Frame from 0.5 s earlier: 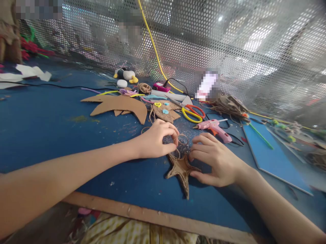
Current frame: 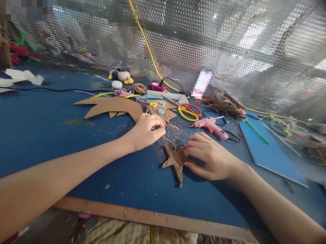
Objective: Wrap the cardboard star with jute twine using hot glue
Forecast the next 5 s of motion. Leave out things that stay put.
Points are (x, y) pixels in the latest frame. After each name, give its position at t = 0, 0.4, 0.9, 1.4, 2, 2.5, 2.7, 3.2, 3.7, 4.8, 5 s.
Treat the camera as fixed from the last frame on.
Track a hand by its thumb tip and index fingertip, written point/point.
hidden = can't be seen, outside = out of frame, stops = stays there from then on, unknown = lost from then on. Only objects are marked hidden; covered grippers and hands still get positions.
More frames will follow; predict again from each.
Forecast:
pink hot glue gun: (209, 125) (208, 124) (208, 123) (214, 115) (205, 123) (198, 135) (198, 135) (198, 135) (198, 135) (201, 134) (202, 134)
jute twine strand: (169, 136) (167, 135) (167, 139) (173, 143) (173, 142) (172, 143) (173, 143) stops
left hand: (165, 130)/(160, 136) (161, 129)/(158, 130) (156, 127)/(162, 135) (158, 134)/(167, 142) (167, 139)/(170, 141) (169, 140)/(167, 142) (167, 146)/(171, 147) (167, 148)/(171, 149) stops
right hand: (186, 161)/(187, 159) (208, 129)/(218, 129) (210, 128)/(214, 130) (218, 123)/(220, 113) (202, 131)/(205, 129) (200, 136)/(199, 129) (201, 135)/(199, 128) (201, 134)/(198, 128) (201, 134)/(197, 127) (208, 132)/(201, 127) (208, 131)/(201, 126)

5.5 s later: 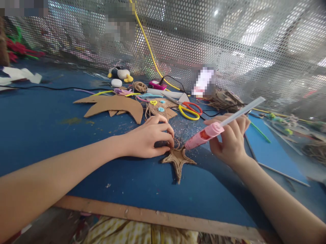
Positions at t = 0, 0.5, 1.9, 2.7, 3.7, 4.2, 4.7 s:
pink hot glue gun: (206, 135) (210, 119) (211, 126) stops
jute twine strand: (177, 142) (176, 143) (177, 148) (179, 148) stops
left hand: (168, 148)/(171, 149) (169, 149)/(170, 148) (171, 153)/(172, 150) (172, 156)/(175, 156) (170, 155)/(173, 153) (169, 162)/(179, 158) (170, 165)/(179, 158)
right hand: (211, 131)/(205, 125) (212, 127)/(224, 106) (192, 151)/(181, 152) (191, 152)/(182, 153) (194, 150)/(184, 153) (193, 150)/(180, 154) (189, 154)/(182, 155)

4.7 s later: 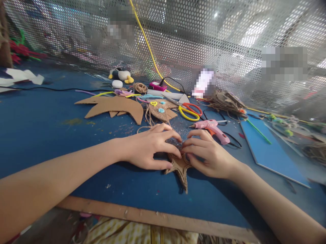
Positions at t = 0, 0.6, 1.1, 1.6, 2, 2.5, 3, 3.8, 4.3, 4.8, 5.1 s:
twine-edged cardboard star: (179, 165) (180, 165) (180, 164) (179, 162) (178, 161) (179, 163) (176, 161) (178, 151) (176, 152) (177, 156) (176, 156)
jute twine strand: (181, 148) (179, 151) (182, 149) (177, 146) (176, 144) (176, 145) (174, 144) (173, 124) (179, 129) (180, 130) (188, 136)
left hand: (170, 166)/(179, 159) (170, 164)/(175, 155) (168, 160)/(165, 155) (169, 145)/(175, 144) (171, 144)/(170, 146) (172, 148)/(170, 147) (171, 146)/(169, 147) (164, 137)/(165, 141) (173, 144)/(172, 145) (174, 147)/(173, 149) (174, 146)/(175, 148)
right hand: (189, 155)/(182, 156) (186, 154)/(182, 155) (188, 151)/(186, 152) (188, 153)/(181, 152) (189, 152)/(180, 151) (188, 154)/(182, 154) (187, 159)/(182, 157) (190, 148)/(183, 146) (187, 149)/(181, 145) (187, 149)/(177, 134) (185, 150)/(185, 149)

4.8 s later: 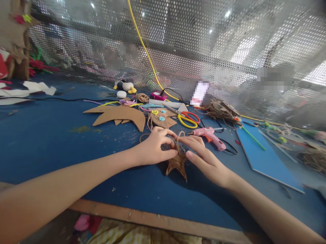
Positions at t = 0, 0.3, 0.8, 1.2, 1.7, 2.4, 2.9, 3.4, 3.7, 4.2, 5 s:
twine-edged cardboard star: (177, 161) (176, 161) (175, 155) (175, 155) (175, 154) (175, 153) (176, 155) (178, 166) stops
jute twine strand: (179, 137) (186, 143) (182, 144) (181, 144) (181, 144) (181, 144) (184, 141) (184, 141) (184, 142) (179, 144) (177, 141)
left hand: (174, 153)/(173, 154) (174, 152)/(175, 154) (173, 146)/(172, 148) (177, 147)/(172, 147) (174, 148)/(170, 148) (171, 145)/(169, 149) (170, 147)/(168, 154) (178, 158)/(178, 152) (177, 154)/(174, 156) (177, 155)/(177, 155) (176, 150)/(172, 152)
right hand: (186, 154)/(177, 141) (184, 155)/(184, 154) (184, 155)/(181, 155) (184, 155)/(179, 155) (185, 150)/(182, 149) (185, 151)/(182, 151) (188, 150)/(185, 149) (183, 153)/(183, 150) (188, 146)/(184, 143) (184, 154)/(176, 152) (195, 140)/(195, 137)

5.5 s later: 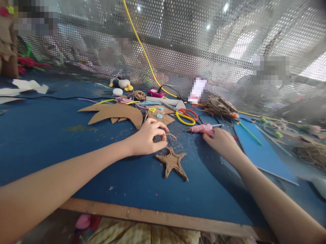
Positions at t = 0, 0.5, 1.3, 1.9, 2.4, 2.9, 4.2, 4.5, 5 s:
pink hot glue gun: (205, 129) (207, 122) (193, 136) (192, 136) (193, 137) (194, 138) (197, 139) (199, 126) (204, 129)
left hand: (167, 143)/(162, 146) (167, 143)/(163, 145) (167, 143)/(163, 145) (167, 144)/(163, 146) (167, 144)/(163, 146) (168, 144)/(163, 146) (169, 144)/(164, 146) (169, 145)/(164, 146) (176, 146)/(172, 147)
right hand: (206, 134)/(209, 137) (210, 128)/(213, 121) (198, 137)/(195, 132) (198, 136)/(193, 132) (200, 135)/(195, 132) (201, 135)/(196, 134) (201, 141)/(197, 132) (203, 134)/(203, 121) (204, 131)/(206, 123)

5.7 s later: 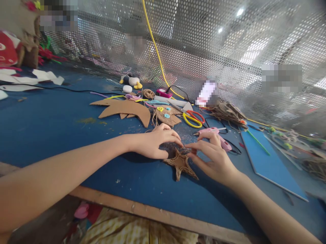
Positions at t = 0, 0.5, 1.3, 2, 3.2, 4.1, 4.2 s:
left hand: (167, 155)/(182, 150) (173, 156)/(171, 153) (173, 155)/(171, 153) (175, 161)/(178, 162) (175, 165)/(169, 160) (173, 160)/(172, 158) (173, 162)/(170, 159)
right hand: (190, 153)/(185, 147) (188, 156)/(184, 156) (186, 159)/(182, 161) (190, 162)/(184, 159) (191, 163)/(187, 162) (191, 158)/(188, 157) (190, 158)/(188, 159)

